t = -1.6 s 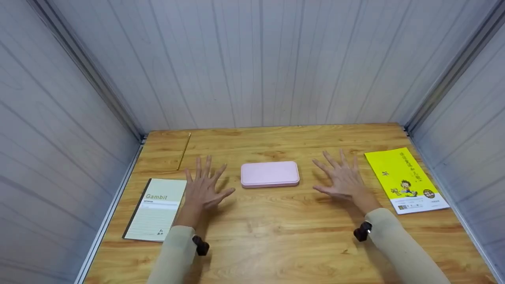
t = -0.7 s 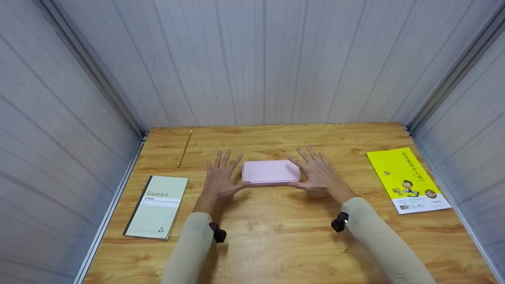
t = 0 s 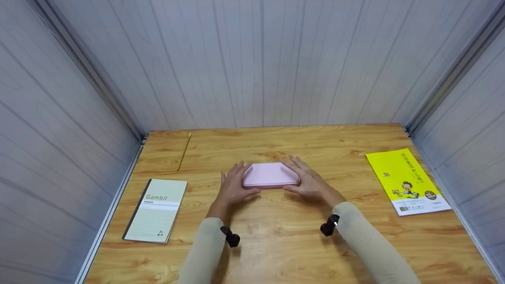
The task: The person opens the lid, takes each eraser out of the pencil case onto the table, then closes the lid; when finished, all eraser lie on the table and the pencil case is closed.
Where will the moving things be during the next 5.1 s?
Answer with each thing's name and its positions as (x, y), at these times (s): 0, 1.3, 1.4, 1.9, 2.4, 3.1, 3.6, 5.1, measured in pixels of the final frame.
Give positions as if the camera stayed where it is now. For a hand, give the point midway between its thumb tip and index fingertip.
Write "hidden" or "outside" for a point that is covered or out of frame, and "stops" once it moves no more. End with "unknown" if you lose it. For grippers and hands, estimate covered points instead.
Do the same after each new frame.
right hand: (280, 173) (276, 184) (276, 184) (277, 186) (277, 188) (277, 187) (278, 183) (283, 169)

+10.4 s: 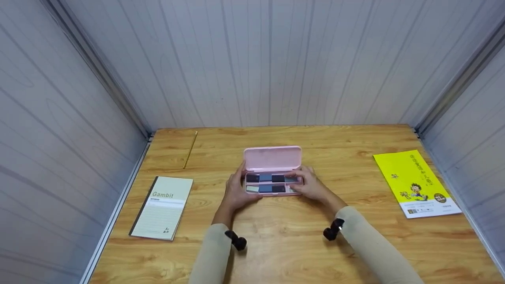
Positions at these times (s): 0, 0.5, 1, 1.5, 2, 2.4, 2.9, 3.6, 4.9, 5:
gray eraser: (291, 178) (291, 178) (294, 178) (296, 178) (296, 173) (300, 170) (313, 166) (338, 164) (339, 169) (339, 169)
right hand: (284, 179) (284, 178) (285, 179) (292, 177) (291, 172) (295, 169) (310, 165) (335, 163) stops

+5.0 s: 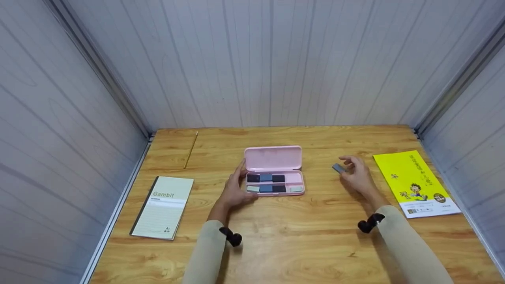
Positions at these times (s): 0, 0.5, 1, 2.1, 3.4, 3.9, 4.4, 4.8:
right hand: (337, 164) (325, 165) (308, 170) (279, 174) (274, 179) (273, 180) (276, 177) (278, 174)

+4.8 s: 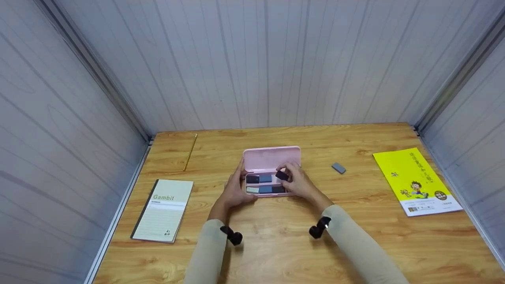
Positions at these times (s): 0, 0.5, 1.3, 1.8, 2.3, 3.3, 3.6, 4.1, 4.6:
black eraser: (282, 176) (288, 172) (318, 168) (338, 165) (351, 166) stops
right hand: (277, 175) (284, 171) (313, 168) (333, 164) (346, 163) (350, 166) (346, 166) (331, 168) (309, 170)

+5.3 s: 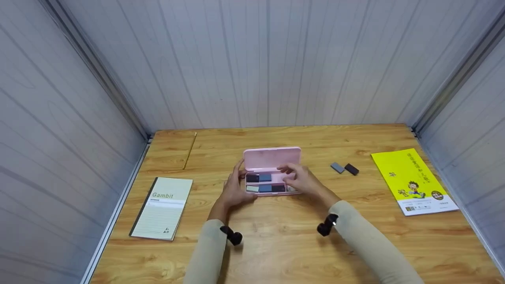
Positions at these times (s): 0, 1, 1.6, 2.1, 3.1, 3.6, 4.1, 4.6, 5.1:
blue eraser: (265, 177) (266, 179) (266, 179) (271, 175) (274, 173) (280, 171) (289, 171) (302, 169) (314, 170)
right hand: (278, 173) (263, 178) (260, 180) (264, 175) (271, 172) (277, 171) (286, 171) (300, 168) (312, 168)

